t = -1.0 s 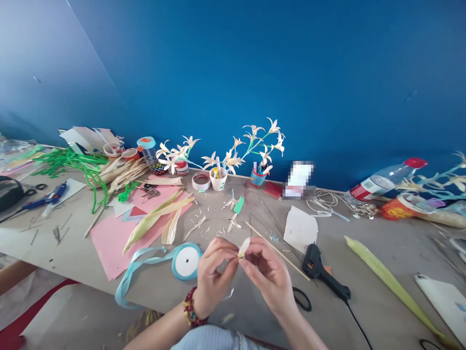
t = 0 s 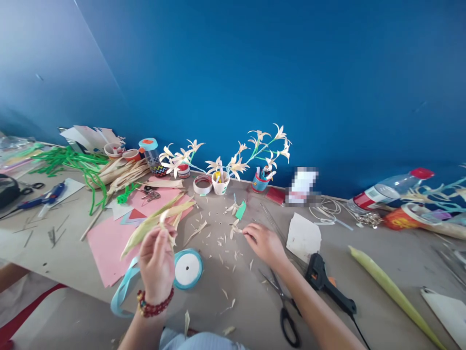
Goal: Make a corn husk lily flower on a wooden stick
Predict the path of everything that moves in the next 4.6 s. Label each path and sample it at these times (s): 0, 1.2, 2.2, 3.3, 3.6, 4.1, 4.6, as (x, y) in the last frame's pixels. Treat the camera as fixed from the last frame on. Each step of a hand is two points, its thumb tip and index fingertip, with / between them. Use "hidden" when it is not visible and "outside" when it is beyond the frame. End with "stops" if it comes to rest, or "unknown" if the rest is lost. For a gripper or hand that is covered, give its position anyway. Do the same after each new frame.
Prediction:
corn husk lily flower on a stick: (165, 224) (204, 238) (254, 259) (245, 258) stops
black hot glue gun: (324, 279) (324, 279) (324, 279) (374, 282) (339, 300) (310, 298) (284, 295)
small corn husk petal: (239, 230) (238, 231) (263, 262) (259, 264) stops
left hand: (167, 233)/(169, 232) (203, 244)/(206, 246) (248, 263)/(252, 271) (243, 260)/(244, 269) (246, 260)/(247, 268) stops
right hand: (249, 233)/(243, 236) (242, 230)/(238, 235) (263, 263)/(261, 248) (373, 284)/(346, 278) (318, 300)/(309, 303) unknown

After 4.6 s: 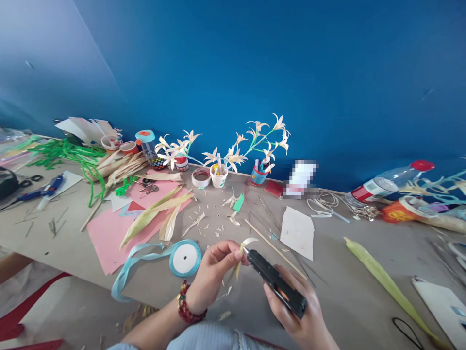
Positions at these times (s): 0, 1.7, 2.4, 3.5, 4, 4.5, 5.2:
corn husk lily flower on a stick: (242, 248) (240, 248) (241, 250) (240, 249) (227, 244) (230, 245) (237, 244)
black hot glue gun: (277, 282) (276, 283) (276, 281) (273, 286) (307, 263) (305, 263) (312, 267)
left hand: (242, 251)/(242, 260) (239, 251)/(240, 262) (240, 252)/(241, 263) (235, 253)/(236, 263) (226, 245)/(226, 254) (228, 245)/(228, 254) (237, 247)/(238, 257)
right hand: (270, 285)/(269, 287) (266, 286)/(267, 287) (266, 282)/(266, 290) (267, 287)/(265, 285) (296, 270)/(296, 264) (309, 268)/(308, 257) (265, 255)/(260, 258)

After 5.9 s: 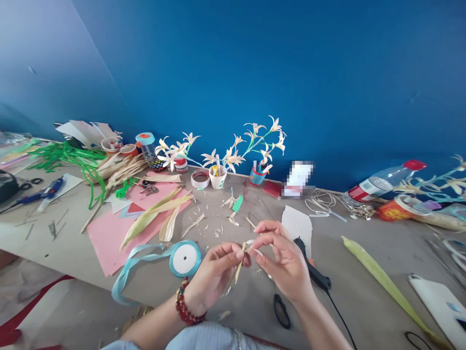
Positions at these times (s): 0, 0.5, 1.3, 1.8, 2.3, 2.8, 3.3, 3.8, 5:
left hand: (242, 252)/(243, 262) (242, 253)/(244, 263) (242, 254)/(242, 262) (242, 256)/(243, 265) (244, 256)/(244, 266) (244, 256)/(245, 266) (244, 258)/(245, 268) (245, 259)/(245, 268) (232, 254)/(236, 261)
right hand: (254, 248)/(253, 251) (252, 245)/(251, 246) (256, 248)/(257, 235) (253, 248)/(251, 242) (254, 248)/(249, 245) (255, 250)/(251, 243) (254, 250)/(251, 243) (256, 251)/(253, 242) (238, 265)/(236, 260)

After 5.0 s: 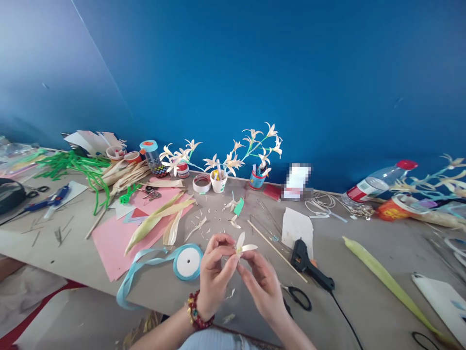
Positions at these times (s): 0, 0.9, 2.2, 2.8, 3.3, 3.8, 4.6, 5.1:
corn husk lily flower on a stick: (240, 251) (183, 229) (235, 248) (236, 249) (228, 246) (229, 246) (245, 249) (245, 249)
black hot glue gun: (307, 263) (307, 263) (307, 263) (307, 263) (307, 262) (312, 258) (289, 285) (281, 285)
small corn husk petal: (249, 248) (189, 221) (244, 241) (243, 242) (235, 239) (235, 240) (253, 243) (252, 243)
left hand: (235, 254)/(239, 260) (180, 233)/(182, 239) (235, 254)/(233, 262) (236, 256)/(235, 263) (227, 251)/(226, 256) (227, 252)/(227, 257) (247, 255)/(244, 263) (246, 255)/(243, 264)
right hand: (241, 265)/(239, 260) (295, 253)/(290, 261) (237, 261)/(238, 268) (237, 263)/(238, 269) (305, 269)/(305, 260) (316, 267)/(311, 257) (279, 289)/(274, 283) (277, 289)/(271, 280)

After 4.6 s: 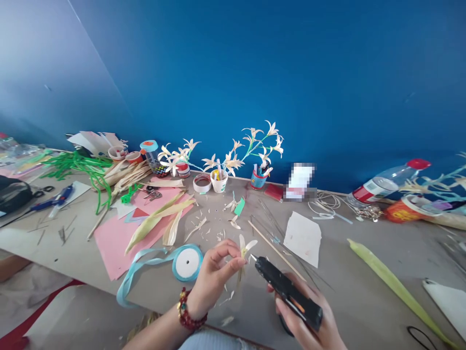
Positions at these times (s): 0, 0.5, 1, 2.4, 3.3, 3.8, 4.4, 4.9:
corn husk lily flower on a stick: (243, 252) (243, 251) (243, 251) (242, 252) (176, 227) (198, 238) (212, 232) (236, 244)
black hot glue gun: (288, 291) (278, 291) (278, 293) (274, 292) (316, 271) (318, 274) stops
small corn husk petal: (251, 245) (250, 245) (250, 245) (250, 246) (179, 216) (204, 230) (218, 225) (243, 237)
small corn husk petal: (236, 226) (236, 226) (236, 226) (236, 226) (236, 226) (236, 226) (231, 222) (246, 251)
left hand: (244, 258)/(241, 266) (244, 258)/(241, 267) (243, 259)/(240, 268) (242, 260)/(238, 269) (173, 233)/(171, 232) (195, 243)/(194, 249) (211, 238)/(209, 246) (236, 250)/(235, 256)
right hand: (277, 293)/(273, 286) (276, 294)/(270, 284) (277, 296)/(270, 289) (275, 296)/(271, 295) (324, 283)/(321, 271) (255, 232)/(251, 235) (245, 224)/(243, 227) (258, 251)/(250, 254)

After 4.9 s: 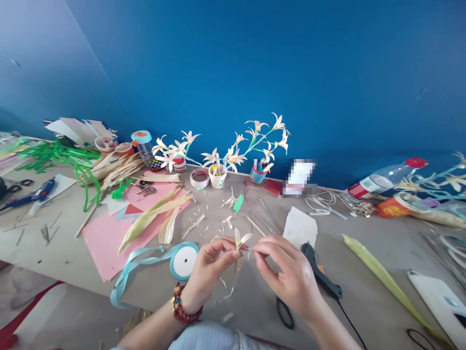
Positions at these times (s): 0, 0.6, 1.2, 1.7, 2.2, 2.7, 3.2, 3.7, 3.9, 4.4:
corn husk lily flower on a stick: (239, 245) (248, 252) (252, 254) (250, 253) (251, 253) (254, 261) (256, 266) (257, 273) (257, 271) (251, 265)
small corn husk petal: (246, 237) (256, 245) (260, 247) (257, 247) (259, 247) (262, 253) (264, 260) (266, 266) (264, 264) (259, 259)
small corn husk petal: (250, 253) (259, 259) (265, 261) (258, 258) (260, 259) (266, 268) (267, 278) (270, 285) (270, 281) (263, 274)
left hand: (239, 252)/(238, 257) (249, 259)/(247, 264) (253, 260)/(252, 267) (252, 260)/(250, 267) (252, 263)/(249, 269) (252, 266)/(250, 273) (254, 271)/(254, 278) (257, 278)/(258, 286) (255, 276)/(254, 283) (253, 273)/(252, 280)
right hand: (262, 252)/(254, 256) (261, 257)/(259, 260) (266, 258)/(264, 262) (262, 255)/(260, 257) (260, 256)/(259, 260) (259, 264)/(261, 268) (258, 266)/(261, 271) (260, 271)/(264, 278) (259, 271)/(262, 276) (269, 260)/(260, 254)

